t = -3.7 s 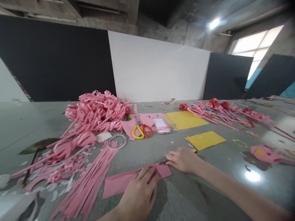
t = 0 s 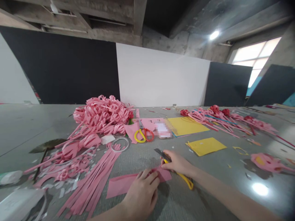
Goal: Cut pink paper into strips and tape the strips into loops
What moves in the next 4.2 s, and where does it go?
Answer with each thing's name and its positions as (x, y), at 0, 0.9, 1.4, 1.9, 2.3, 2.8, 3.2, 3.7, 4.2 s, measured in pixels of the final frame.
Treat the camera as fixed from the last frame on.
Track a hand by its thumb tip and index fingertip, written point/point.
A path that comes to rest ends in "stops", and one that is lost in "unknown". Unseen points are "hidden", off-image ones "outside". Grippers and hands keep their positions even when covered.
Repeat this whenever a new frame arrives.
pink paper sheet: (135, 181) (137, 180) (136, 180) (136, 181) (136, 174) stops
yellow utility knife: (174, 168) (174, 168) (174, 168) (173, 168) (174, 168) (174, 154) (171, 160) stops
left hand: (155, 188)/(164, 183) (159, 192)/(167, 182) (163, 198)/(167, 178) (163, 198)/(168, 178) (154, 189)/(157, 177) (154, 189)/(157, 176) (153, 189)/(157, 176) (153, 190)/(157, 176) (151, 191)/(157, 177)
right hand: (163, 167)/(163, 162) (164, 166)/(164, 161) (164, 167)/(164, 162) (163, 166)/(165, 161) (162, 164)/(164, 160) (166, 155)/(166, 156) (166, 162)/(156, 160) (165, 163)/(156, 162) (167, 163)/(158, 161)

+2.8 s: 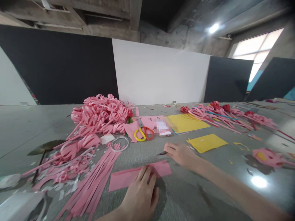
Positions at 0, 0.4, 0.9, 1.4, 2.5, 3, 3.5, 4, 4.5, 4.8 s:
pink paper sheet: (137, 175) (137, 175) (137, 175) (137, 175) (134, 175) (150, 173) (149, 179) (153, 171) (151, 172) (137, 174)
yellow utility knife: (174, 152) (171, 157) (171, 158) (173, 158) (181, 156) (180, 163) (175, 171) (180, 164) (178, 155) (173, 160)
left hand: (155, 188)/(157, 175) (154, 188)/(158, 174) (154, 188)/(158, 175) (152, 190)/(157, 175) (151, 187)/(158, 177) (146, 166)/(148, 168) (149, 166)/(149, 171) (148, 178)/(153, 176) (146, 184)/(152, 178) (146, 183)/(152, 176)
right hand: (167, 153)/(166, 154) (167, 160)/(157, 158) (166, 161)/(156, 160) (168, 161)/(159, 160) (173, 160)/(166, 157) (167, 158)/(167, 155) (165, 173)/(161, 161) (171, 165)/(167, 152) (168, 151)/(168, 152) (165, 164)/(166, 164)

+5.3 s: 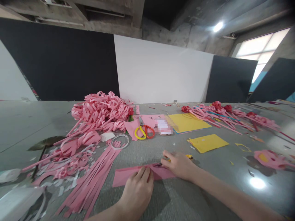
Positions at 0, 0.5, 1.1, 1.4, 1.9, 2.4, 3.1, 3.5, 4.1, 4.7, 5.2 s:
pink paper sheet: (137, 173) (137, 172) (137, 173) (137, 173) (138, 172) (138, 172) (138, 172) (138, 172) (153, 171) (155, 171) (156, 172)
yellow utility knife: (172, 160) (173, 162) (174, 162) (174, 161) (175, 161) (176, 161) (178, 161) (183, 159) (173, 158) stops
right hand: (164, 164)/(165, 164) (164, 164)/(166, 165) (164, 164)/(166, 164) (165, 164)/(166, 165) (164, 165)/(167, 165) (165, 164)/(169, 164) (167, 163)/(171, 164) (174, 161)/(176, 161) (166, 160)/(166, 160) (165, 162)/(165, 163) (164, 163)/(165, 163)

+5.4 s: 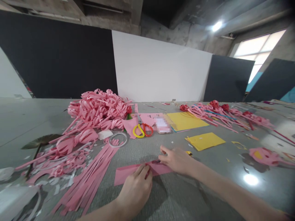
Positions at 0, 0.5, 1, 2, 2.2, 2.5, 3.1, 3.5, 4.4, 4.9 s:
pink paper sheet: (153, 169) (153, 169) (153, 169) (153, 168) (153, 168) (160, 169) (160, 170) (159, 169) (154, 168) (154, 169)
yellow utility knife: (171, 158) (173, 157) (173, 156) (178, 154) (178, 150) (172, 156) (170, 159) (171, 158) (170, 155) (169, 156)
left hand: (147, 177)/(152, 175) (147, 177)/(152, 174) (147, 177)/(152, 176) (147, 177)/(152, 175) (148, 177)/(154, 173) (156, 182)/(163, 172) (157, 186)/(163, 175) (153, 181)/(160, 179) (149, 179)/(155, 175) (149, 179)/(155, 174)
right hand: (162, 160)/(163, 160) (163, 160)/(166, 160) (163, 159)/(165, 159) (167, 157)/(170, 157) (167, 148)/(168, 150) (165, 159)/(161, 151) (167, 158)/(160, 153) (165, 158)/(160, 152) (164, 157)/(155, 155) (163, 159)/(154, 157)

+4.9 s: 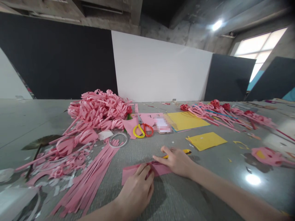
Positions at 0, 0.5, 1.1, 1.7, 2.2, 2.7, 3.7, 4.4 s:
yellow utility knife: (170, 157) (170, 158) (172, 156) (174, 156) (174, 156) (175, 155) (184, 159) (180, 167)
left hand: (150, 179)/(156, 175) (149, 181)/(156, 176) (149, 180)/(155, 176) (149, 180)/(156, 175) (149, 180)/(156, 175) (149, 181)/(156, 172) (143, 171)/(151, 160) (157, 158)/(156, 160)
right hand: (164, 160)/(154, 157) (164, 161)/(155, 158) (166, 159)/(157, 158) (167, 159)/(159, 158) (167, 159)/(160, 158) (168, 159)/(161, 158) (173, 159)/(169, 157) (167, 174)/(166, 175)

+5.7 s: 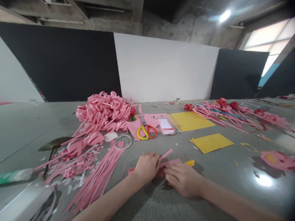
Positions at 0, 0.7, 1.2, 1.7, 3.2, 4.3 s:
yellow utility knife: (179, 171) (180, 171) (180, 171) (180, 170) (172, 159) (172, 157)
narrow pink paper strip: (159, 160) (161, 161) (159, 161) (155, 164) hidden hidden
left hand: (158, 160)/(159, 162) (155, 161)/(153, 164) (158, 161)/(155, 163) (145, 174)/(149, 174) (151, 181)/(155, 174) (151, 181)/(155, 172)
right hand: (169, 180)/(166, 179) (169, 180)/(164, 178) (169, 180)/(165, 178) (168, 179)/(164, 177) (166, 161)/(155, 158) (166, 160)/(156, 157)

